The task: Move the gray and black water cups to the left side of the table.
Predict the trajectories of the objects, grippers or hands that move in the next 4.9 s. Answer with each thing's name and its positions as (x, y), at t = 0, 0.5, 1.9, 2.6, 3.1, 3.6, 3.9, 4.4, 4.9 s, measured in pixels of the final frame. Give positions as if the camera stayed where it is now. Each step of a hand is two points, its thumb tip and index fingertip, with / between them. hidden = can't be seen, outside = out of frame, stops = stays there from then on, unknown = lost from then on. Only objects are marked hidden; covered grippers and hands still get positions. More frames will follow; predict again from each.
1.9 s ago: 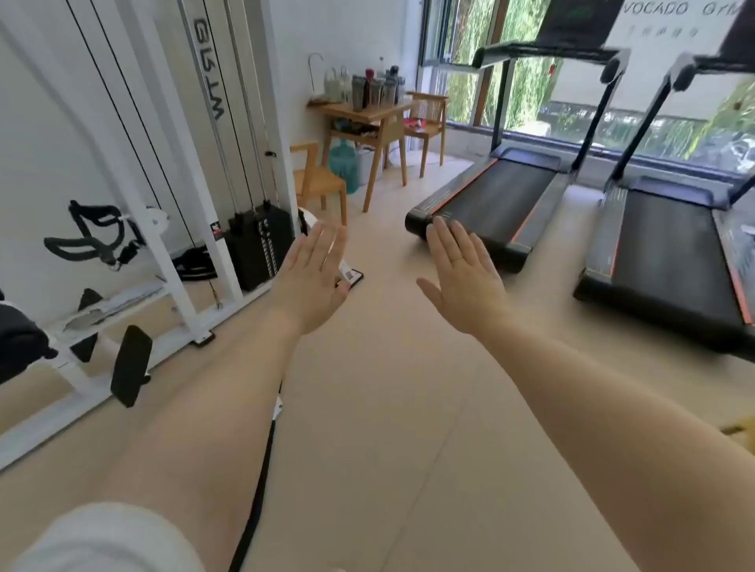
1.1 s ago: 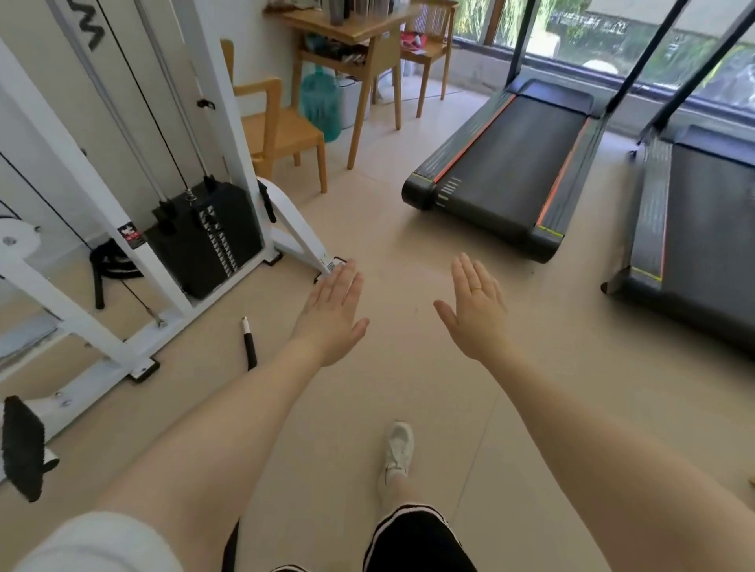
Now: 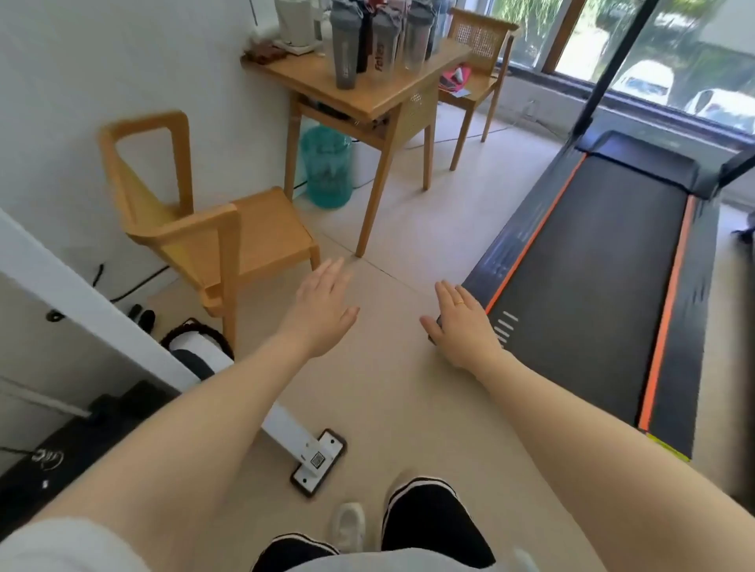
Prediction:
smoky gray shaker bottle: (346, 45) (346, 45) (346, 45) (346, 45) (346, 45) (346, 45) (346, 43) (317, 25) (294, 11)
small white-lidded shaker cup: hidden hidden hidden (354, 15) (354, 15) (354, 15) (354, 15) (338, 43) (318, 46)
left hand: (356, 297)/(347, 261) (385, 105)/(380, 93) (473, 18)/(472, 18) outside (404, 24)/(376, 6) (362, 3)/outside (360, 15)/outside (331, 5)/outside outside
right hand: (422, 312)/(438, 278) (432, 117)/(440, 103) (473, 29)/(470, 35) outside outside (366, 16)/(342, 10) (361, 17)/(335, 9) (347, 35)/(320, 28) (321, 21)/(304, 12)

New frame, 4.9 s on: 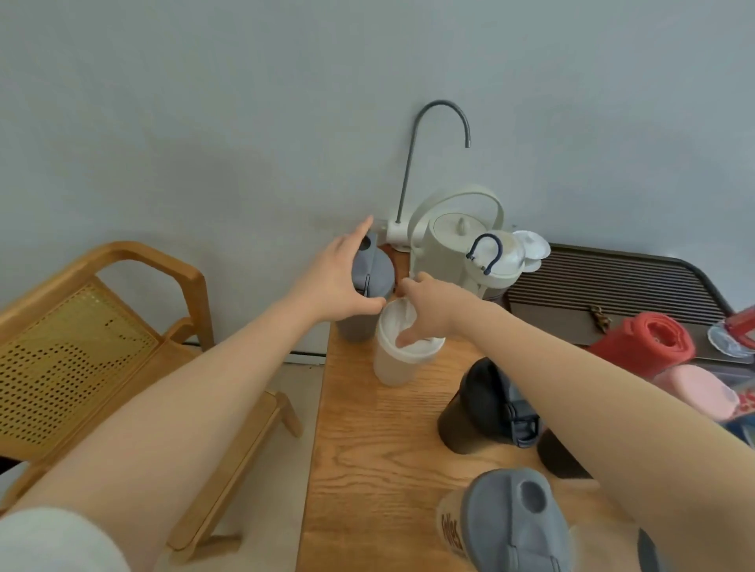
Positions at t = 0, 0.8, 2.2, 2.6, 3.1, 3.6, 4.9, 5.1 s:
smoky gray shaker bottle: (365, 289) (383, 273) (362, 275) (361, 274) (353, 276) stops
small white-lidded shaker cup: (402, 344) (402, 352) (402, 352) (402, 352) (402, 352) (408, 348) (515, 319) (515, 319)
clear bottle with white lid and blue loop: (491, 265) (465, 280) (415, 272) (414, 268) (406, 270) stops
tall black shaker bottle: (486, 409) (486, 409) (486, 409) (486, 409) (486, 409) (504, 391) (459, 376) (460, 376)
left hand: (386, 298)/(371, 211) (395, 279)/(384, 208) (383, 271)/(353, 220) (381, 273)/(357, 227) (457, 334)/(462, 286) (445, 373)/(412, 288) (475, 407)/(467, 310) (481, 415)/(462, 301)
right hand: (395, 342)/(400, 293) (446, 259)/(472, 225) (398, 265)/(428, 225) (394, 259)/(442, 222) (497, 365)/(503, 309) (498, 397)/(506, 308) (449, 379)/(470, 286) (454, 351)/(458, 309)

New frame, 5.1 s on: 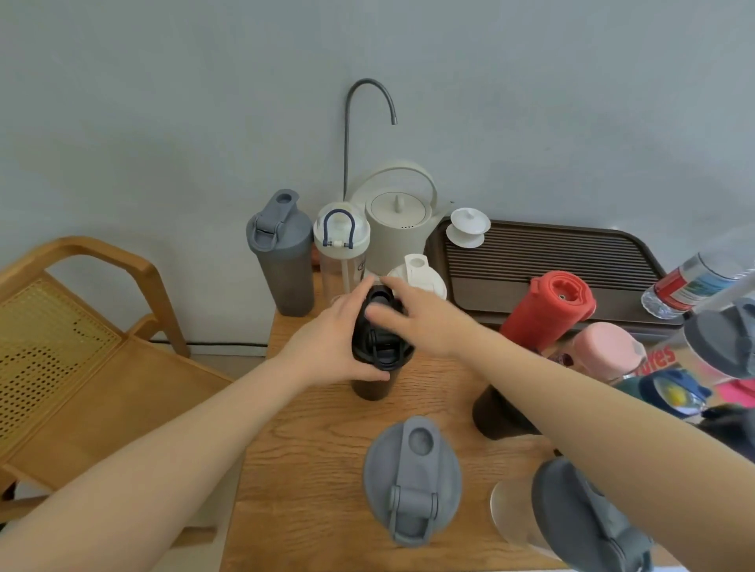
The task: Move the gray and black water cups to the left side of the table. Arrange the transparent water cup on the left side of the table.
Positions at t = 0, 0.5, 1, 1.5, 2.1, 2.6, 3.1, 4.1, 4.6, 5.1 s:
small white-lidded shaker cup: (419, 281) (434, 321) (434, 331) (440, 322) stops
tall black shaker bottle: (381, 342) (393, 321) (410, 277) (406, 257) stops
clear shaker with gray lid and dark lettering: (412, 481) (412, 481) (412, 481) (412, 481) (412, 481) (415, 468) (272, 340) (270, 304) (266, 298) (262, 301)
clear shaker with gray lid and red lettering: (569, 515) (569, 515) (569, 515) (569, 515) (569, 515) (560, 523) (350, 346) (326, 307) (298, 299) (291, 297)
left hand: (393, 375)/(376, 268) (391, 338)/(412, 278) (412, 280)/(428, 229) (480, 309)/(498, 277) (484, 530)/(494, 391) (468, 510)/(447, 400) (296, 334)/(264, 260) (277, 333)/(252, 265) (276, 318)/(249, 250) (235, 244)/(216, 224)
right hand: (362, 313)/(377, 277) (438, 338)/(428, 271) (429, 340)/(434, 272) (549, 294)/(539, 266) (574, 553)/(548, 431) outside/(564, 466) (334, 359)/(362, 257) (311, 330)/(368, 281) (295, 309)/(350, 254) (303, 305)/(353, 252)

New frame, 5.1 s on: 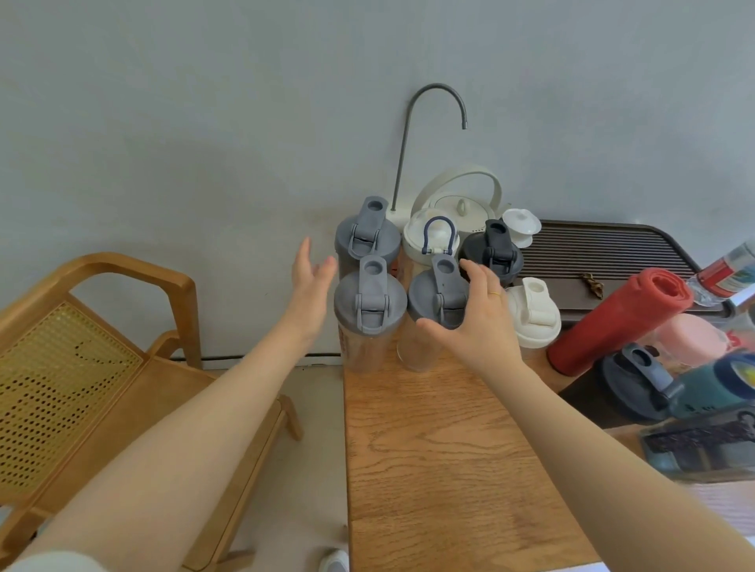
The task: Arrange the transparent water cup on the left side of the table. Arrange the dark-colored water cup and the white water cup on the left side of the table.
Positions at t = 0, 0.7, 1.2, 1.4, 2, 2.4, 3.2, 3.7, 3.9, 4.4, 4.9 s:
clear shaker with gray lid and dark lettering: (369, 314) (361, 309) (373, 309) (373, 309) (388, 314) (366, 308) stops
clear shaker with gray lid and red lettering: (434, 309) (435, 285) (435, 285) (435, 285) (452, 321) (440, 310) stops
dark translucent square water bottle: (702, 446) (702, 446) (702, 446) (702, 446) (702, 446) (702, 446) (735, 425) outside outside outside (658, 441)
left hand: (343, 257)/(307, 237) (366, 273)/(363, 200) (338, 257)/(342, 202) (396, 298)/(369, 229) (440, 317)/(409, 247) (713, 375)/(685, 307) outside outside outside outside outside
right hand: (417, 316)/(459, 260) (358, 332)/(369, 273) (365, 322)/(399, 260) (422, 324)/(452, 266) (439, 334)/(472, 270) outside/(747, 333) outside outside outside outside outside

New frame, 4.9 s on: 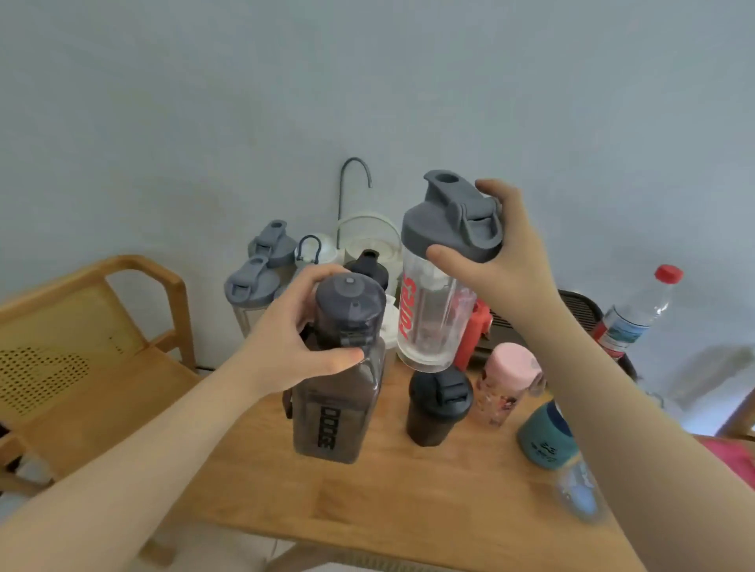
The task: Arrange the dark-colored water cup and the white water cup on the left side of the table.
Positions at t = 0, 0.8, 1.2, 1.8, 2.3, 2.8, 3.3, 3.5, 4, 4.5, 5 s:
small white-lidded shaker cup: (389, 321) (389, 321) (389, 321) (389, 321) (375, 333) (380, 368) (382, 373) (383, 373) (376, 369) (391, 362) (391, 362)
dark translucent square water bottle: (339, 368) (292, 370) (271, 372) (273, 374) (268, 353) (263, 342) (263, 342) (263, 342) (263, 342) (263, 342) (248, 357)
clear shaker with gray lid and red yes logo: (441, 274) (344, 349) (332, 342) (332, 338) (332, 338) (344, 328) (356, 320) (363, 317) (359, 306) (355, 319) (355, 319)
left hand: (367, 349)/(365, 271) (278, 358)/(280, 301) (253, 362)/(262, 305) (264, 365)/(268, 309) (273, 345)/(265, 287) (338, 336)/(342, 286) (340, 331)/(361, 293) (339, 355)/(359, 319) (345, 329)/(365, 293) (269, 301)/(252, 265) (250, 368)/(246, 326)
right hand: (427, 250)/(470, 182) (313, 357)/(357, 300) (300, 340)/(352, 296) (384, 327)/(389, 297) (365, 342)/(373, 305) (374, 380)/(381, 336) (381, 384)/(382, 334) (383, 384)/(385, 331) (373, 379)/(378, 322) (287, 354)/(296, 312) (267, 372)/(270, 338)

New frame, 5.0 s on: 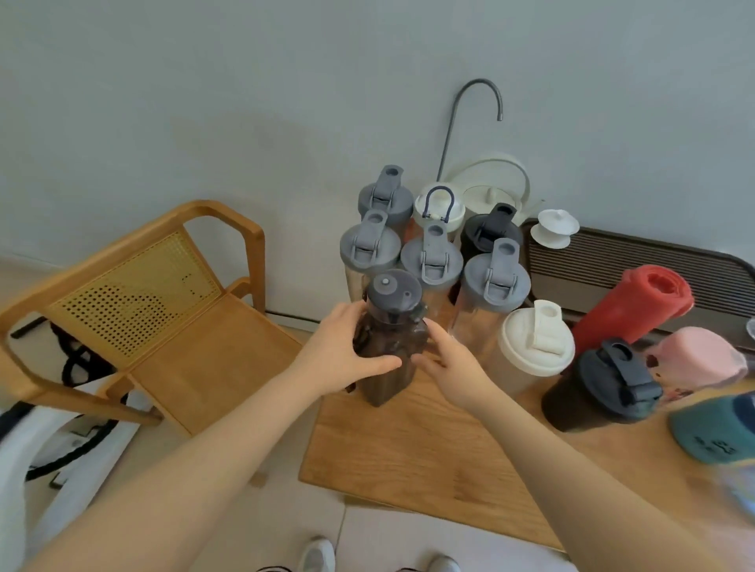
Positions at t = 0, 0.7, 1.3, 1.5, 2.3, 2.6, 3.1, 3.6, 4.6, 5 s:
small white-lidded shaker cup: (531, 348) (531, 348) (531, 348) (518, 347) (517, 384) (496, 371) (452, 359) (447, 369) (426, 327) (428, 328)
dark translucent square water bottle: (389, 337) (348, 311) (352, 301) stops
short black shaker bottle: (602, 387) (602, 387) (602, 387) (602, 387) (611, 395) (578, 390) (525, 375) (511, 366) (480, 354) (481, 353)
left hand: (404, 354)/(385, 302) (346, 351)/(337, 298) (363, 331)/(345, 272) (375, 336)/(325, 268) (561, 418)/(539, 321) (533, 394)/(520, 327) (460, 378)/(483, 313) (443, 392)/(488, 331) (431, 347)/(442, 292) (431, 350)/(443, 295)
right hand: (409, 353)/(405, 313) (328, 358)/(369, 309) (467, 348)/(477, 319) (499, 339)/(550, 297) (596, 367)/(606, 328) (560, 380)/(587, 328) (520, 409)/(512, 323) (500, 397)/(511, 316) (458, 382)/(507, 338) (456, 378)/(509, 312)

